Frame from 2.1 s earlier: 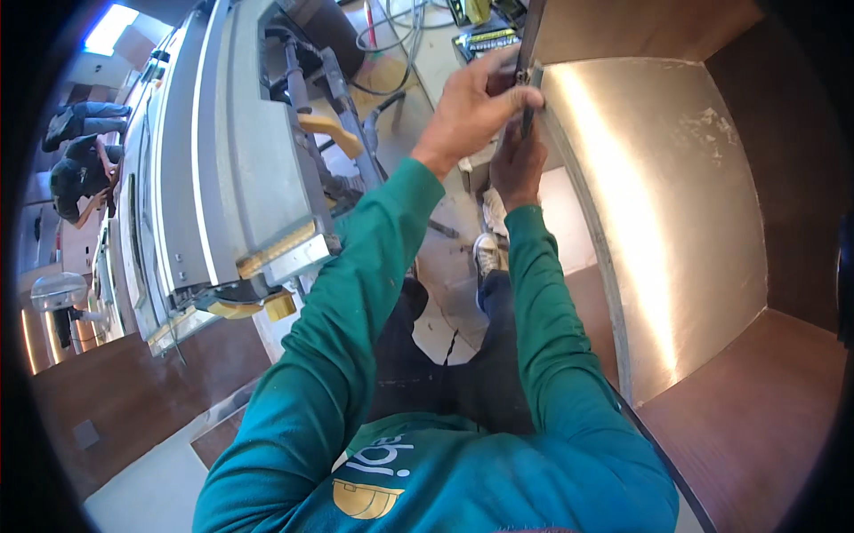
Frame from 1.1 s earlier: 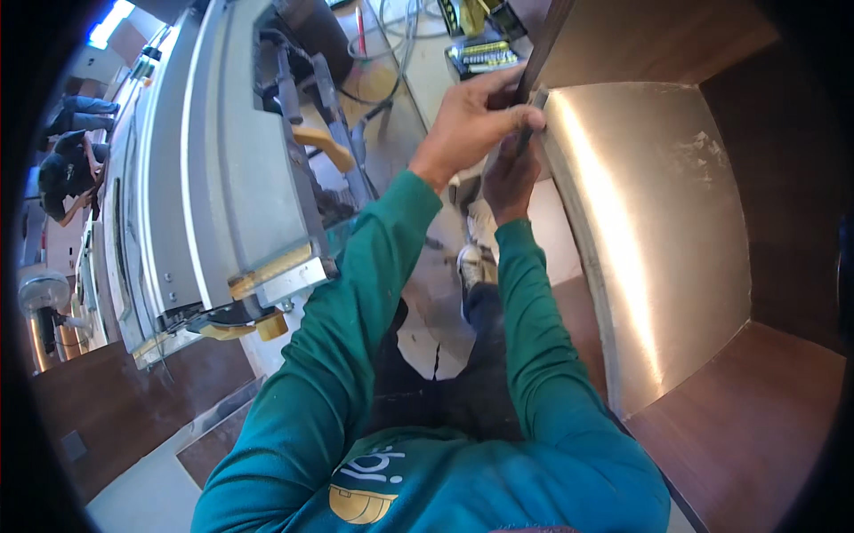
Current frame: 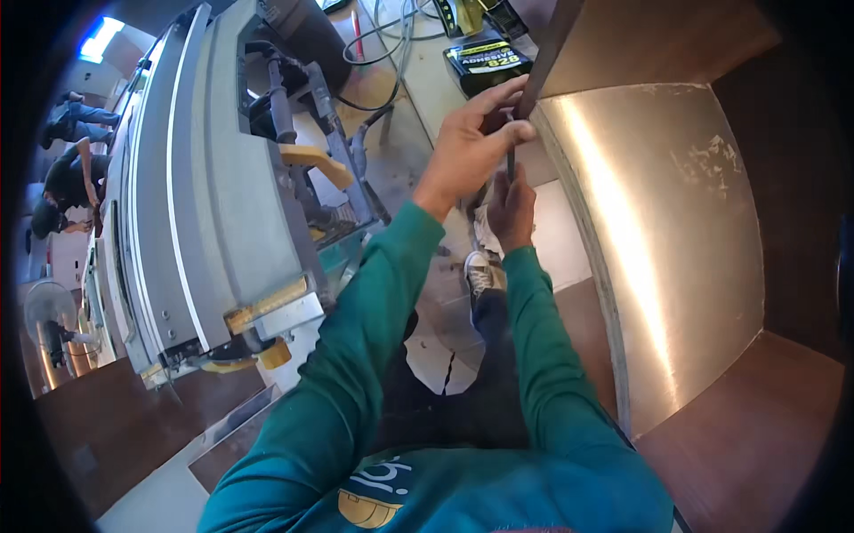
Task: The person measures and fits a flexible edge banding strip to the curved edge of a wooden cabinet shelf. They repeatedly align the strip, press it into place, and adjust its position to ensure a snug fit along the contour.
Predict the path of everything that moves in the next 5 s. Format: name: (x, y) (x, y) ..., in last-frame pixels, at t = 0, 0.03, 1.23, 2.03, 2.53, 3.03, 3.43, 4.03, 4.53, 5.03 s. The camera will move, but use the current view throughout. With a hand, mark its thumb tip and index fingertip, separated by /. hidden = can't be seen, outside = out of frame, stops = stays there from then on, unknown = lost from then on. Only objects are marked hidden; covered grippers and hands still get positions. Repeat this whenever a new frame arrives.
grey metal hand file: (511, 157) (513, 162) (556, 157) (551, 134) (555, 100) (547, 108) (558, 91) (533, 122) (512, 281) (515, 282)
left hand: (534, 118)/(532, 85) (532, 119)/(530, 86) (543, 132)/(539, 103) (536, 162)/(536, 139) (537, 131)/(537, 109) (530, 130)/(534, 111) (527, 118)/(536, 102) (513, 150)/(514, 136) (525, 101)/(523, 89) (592, 169)/(527, 91)
right hand: (497, 173)/(504, 172) (499, 177)/(505, 177) (527, 173)/(524, 163) (535, 155)/(519, 148) (485, 139)/(510, 125) (485, 140)/(495, 131) (489, 127)/(489, 122) (482, 159)/(488, 154) (488, 289)/(481, 296) (495, 299)/(489, 295)

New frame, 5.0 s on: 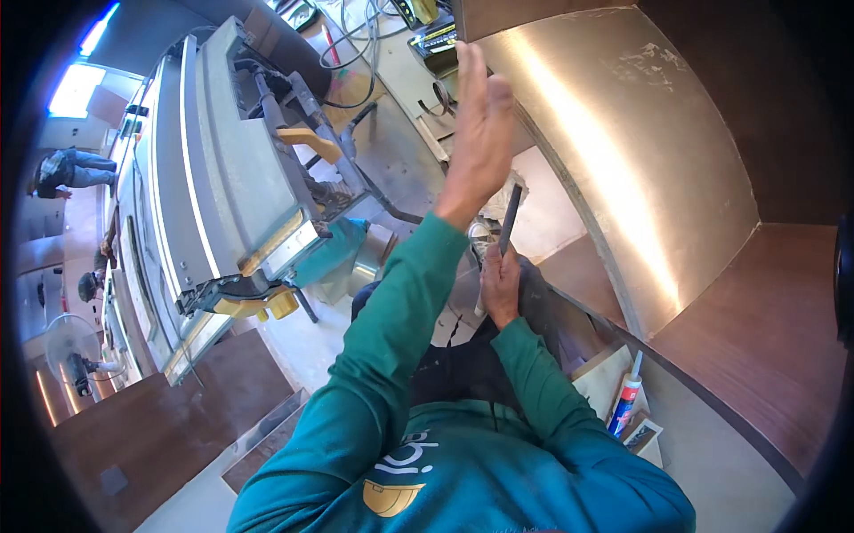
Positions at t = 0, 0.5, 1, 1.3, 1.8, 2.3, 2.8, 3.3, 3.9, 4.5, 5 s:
grey metal hand file: (507, 229) (501, 222) (537, 187) (552, 175) (526, 84) (524, 111) (506, 89) (487, 90) (498, 92) (500, 96) (486, 108)
left hand: (515, 79)/(458, 44) (501, 167)/(474, 121) (485, 122)/(488, 108) (536, 122)/(531, 94) (511, 108)/(530, 123) (497, 118)/(492, 112) (513, 11)/outside (497, 12)/outside outside (498, 8)/outside (482, 25)/(483, 18)
right hand: (491, 247)/(486, 248) (491, 238)/(492, 237) (563, 249)/(574, 225) (539, 214)/(539, 215) (499, 128)/(499, 130) (493, 145)/(506, 144) (486, 114)/(490, 121) (469, 113)/(473, 127) (480, 109)/(483, 123) (478, 118)/(483, 131) (476, 129)/(481, 139)

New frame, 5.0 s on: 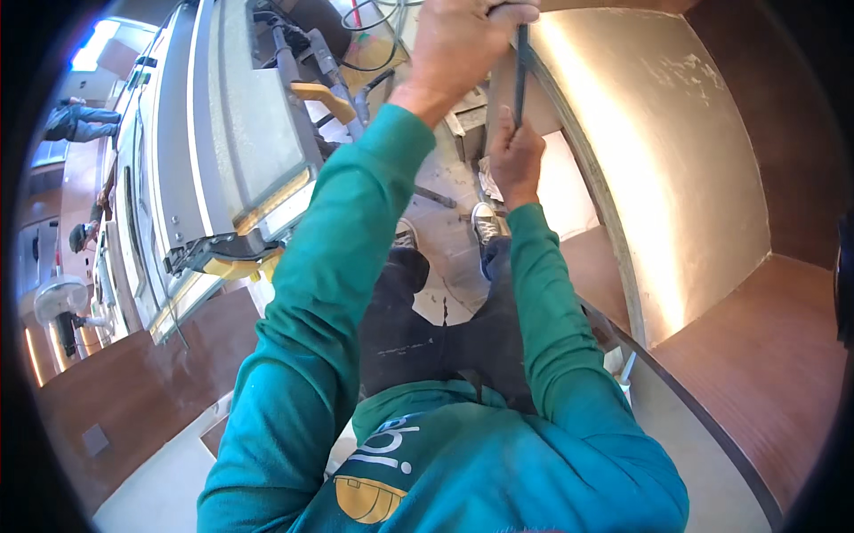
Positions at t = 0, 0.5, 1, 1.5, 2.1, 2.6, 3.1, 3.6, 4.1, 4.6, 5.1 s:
grey metal hand file: (519, 91) (542, 75) (517, 92) (538, 83) (518, 118) (536, 166) (629, 127) (599, 98) (627, 110) (561, 55) (566, 55)
left hand: (533, 6)/outside outside (527, 10)/(532, 3) (544, 5)/outside (523, 38)/(523, 23) (463, 86)/(469, 74) (582, 127)/(547, 109) (588, 113)/(543, 90) (628, 145)/(578, 107) (563, 73)/(528, 63) (573, 82)/(529, 63)
right hand: (503, 110)/(505, 122) (509, 109)/(513, 117) (502, 117)/(504, 126) (508, 116)/(511, 123) (500, 147)/(504, 158) (558, 237)/(569, 239) (711, 176)/(655, 121) (672, 124)/(605, 84) (701, 125)/(636, 92) (608, 53)/(565, 44) (621, 60)/(573, 46)

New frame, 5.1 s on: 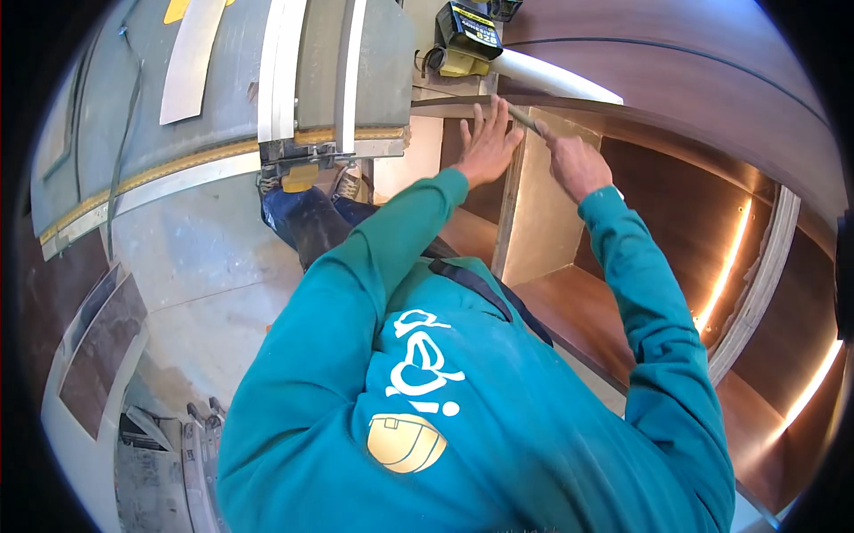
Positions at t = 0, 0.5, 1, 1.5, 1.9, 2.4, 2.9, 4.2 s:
grey metal hand file: (531, 124) (540, 160) (535, 143) (522, 122) (531, 144) (525, 208) (523, 251) (417, 374)
left hand: (522, 137)/(500, 102) (528, 168)/(507, 132) (520, 155)/(503, 120) (513, 134)/(491, 100) (517, 156)/(499, 119) (514, 223)/(492, 180) (505, 268)/(493, 221) (459, 282)/(475, 248)
right hand: (560, 154)/(541, 126) (567, 187)/(551, 157) (564, 172)/(543, 141) (552, 153)/(530, 124) (557, 172)/(539, 146) (549, 233)/(534, 204) (547, 272)/(534, 244) (402, 402)/(401, 393)

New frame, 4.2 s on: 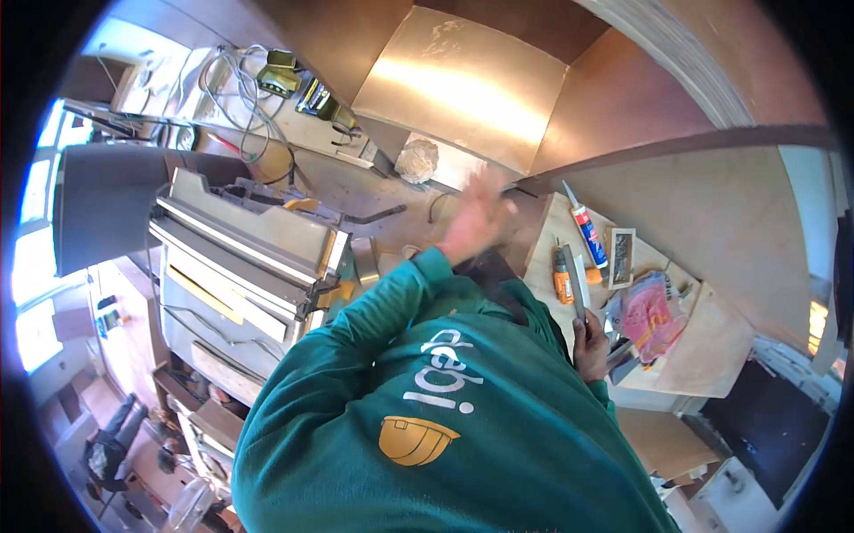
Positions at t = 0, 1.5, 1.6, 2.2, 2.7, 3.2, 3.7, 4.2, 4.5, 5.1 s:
grey metal hand file: (575, 286) (537, 302) (544, 302) (551, 310) (549, 317) (544, 311) (543, 309) (537, 313) (533, 320) (517, 328)
left hand: (509, 202)/(492, 168) (465, 150)/(468, 143) (479, 153)/(480, 145) (478, 147)/(479, 147) (476, 146)/(481, 149) (478, 146)/(483, 151) (472, 144)/(475, 150) (469, 127)/(472, 144) (487, 153)/(486, 129) (476, 150)/(500, 126)
right hand: (578, 321)/(580, 312) (534, 331)/(538, 328) (535, 331)/(539, 328) (536, 336)/(541, 332) (532, 343)/(536, 341) (528, 347)/(531, 346) (526, 348)/(528, 348) (519, 337)/(519, 338) (515, 327)/(515, 331) (490, 330)/(490, 334)

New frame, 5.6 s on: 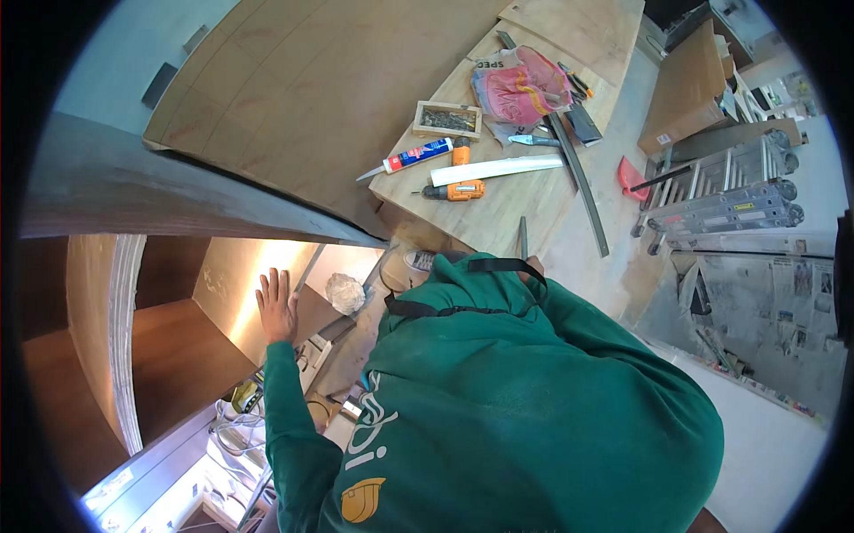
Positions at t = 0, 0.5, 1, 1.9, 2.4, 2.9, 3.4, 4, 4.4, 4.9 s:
grey metal hand file: (523, 241) (518, 209) hidden hidden hidden hidden hidden (493, 204) (493, 204) hidden
left hand: (294, 294)/(284, 271) (303, 288)/(271, 280) (410, 259)/(394, 252) (370, 290)/(356, 296) (299, 312)/(318, 290) (272, 300)/(282, 264) (286, 269)/(303, 241) (282, 286)/(296, 284) (343, 272)/(338, 265) (387, 505)/(395, 514)
right hand: (515, 262)/(526, 264) (522, 226)/(524, 224) (456, 203)/(457, 210) (298, 232)/(309, 240) (361, 204)/(362, 199) (453, 202)/(453, 208) (483, 210)/(482, 210) (524, 233)/(523, 240) (528, 236)/(528, 234) (426, 252)/(420, 250)

